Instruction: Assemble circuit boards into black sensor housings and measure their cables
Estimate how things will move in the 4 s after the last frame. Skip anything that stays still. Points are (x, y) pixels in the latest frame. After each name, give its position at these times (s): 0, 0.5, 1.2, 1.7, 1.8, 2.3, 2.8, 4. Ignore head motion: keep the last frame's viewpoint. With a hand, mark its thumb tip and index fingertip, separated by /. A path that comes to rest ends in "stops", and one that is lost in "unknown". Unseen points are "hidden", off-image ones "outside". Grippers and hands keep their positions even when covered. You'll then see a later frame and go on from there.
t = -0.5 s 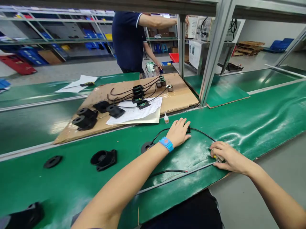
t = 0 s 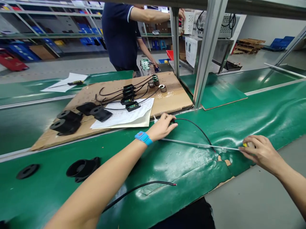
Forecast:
yellow tape measure: (249, 146) (239, 133) (240, 130) (241, 129) (240, 128) (226, 122) hidden hidden
black sensor housing with cabled open circuit box: (171, 121) (166, 125) (163, 134) (158, 139) (158, 142) (162, 156) (163, 170) (160, 166)
left hand: (177, 124)/(176, 119) (172, 126)/(172, 123) (169, 135)/(168, 131) (164, 139)/(164, 134) (164, 142)/(165, 135) (171, 163)/(171, 150) (172, 185)/(174, 156) (170, 172)/(173, 162)
right hand: (244, 150)/(240, 149) (242, 146)/(231, 141) (236, 131)/(237, 128) (238, 131)/(236, 126) (236, 134)/(233, 126) (194, 155)/(190, 139) (194, 162)/(188, 156) (193, 150)/(191, 151)

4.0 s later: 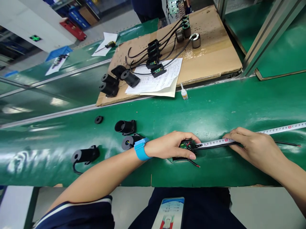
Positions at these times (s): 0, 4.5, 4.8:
black sensor housing with cabled open circuit box: (186, 148) (182, 151) (177, 156)
left hand: (197, 159)/(201, 147) (190, 157)/(184, 158) (189, 162)/(187, 159)
right hand: (231, 140)/(226, 138) (243, 139)/(246, 126) (244, 139)/(247, 127)

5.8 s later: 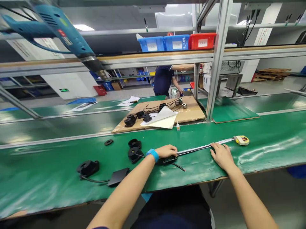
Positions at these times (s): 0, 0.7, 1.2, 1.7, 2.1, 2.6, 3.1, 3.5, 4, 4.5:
black sensor housing with cabled open circuit box: (168, 158) (170, 156) (170, 156) (169, 154) (170, 157) (170, 158) (169, 154) (169, 152) (168, 152) (166, 156)
left hand: (178, 156)/(175, 157) (179, 154)/(176, 156) (172, 165)/(177, 151) (171, 159)/(173, 149) (169, 161)/(172, 151) (168, 162)/(172, 152) (171, 159)/(171, 149) (172, 157)/(171, 146) (164, 152)/(170, 145) (164, 145)/(167, 145)
right hand: (212, 150)/(211, 144) (211, 150)/(210, 143) (211, 150)/(210, 142) (175, 153)/(173, 152) (176, 156)/(173, 155) (177, 157)/(173, 156) (172, 154)/(171, 150) stops

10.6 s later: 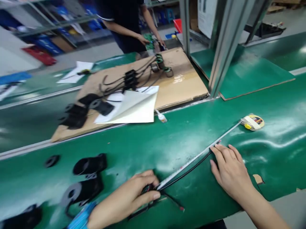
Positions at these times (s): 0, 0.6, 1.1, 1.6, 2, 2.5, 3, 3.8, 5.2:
black sensor housing with cabled open circuit box: (148, 191) (139, 163) (139, 163) (121, 176) (111, 179) (96, 210) (76, 204) stops
small white glue bottle: (162, 117) (162, 117) (162, 117) (162, 117) (162, 117) (162, 117) (162, 117) (186, 110) hidden
metal stator wired to a circuit box: (169, 72) (169, 72) (169, 72) (169, 72) (169, 72) (169, 72) (169, 72) (169, 72) (172, 63)
left hand: (160, 195)/(160, 190) (124, 203)/(117, 173) (79, 204)/(71, 184) outside unknown

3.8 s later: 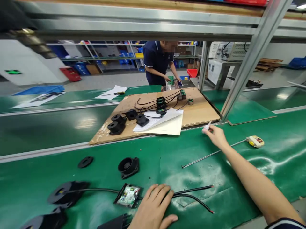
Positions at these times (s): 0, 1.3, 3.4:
black flanged sensor housing: (142, 120) (142, 118) (158, 169)
metal stator wired to a circuit box: (190, 102) (194, 97) (237, 134)
left hand: (178, 218)/(174, 193) (143, 121)/(140, 113) (184, 182)/(183, 156)
right hand: (204, 129)/(205, 129) (187, 95)/(193, 96) (209, 157)/(203, 140)

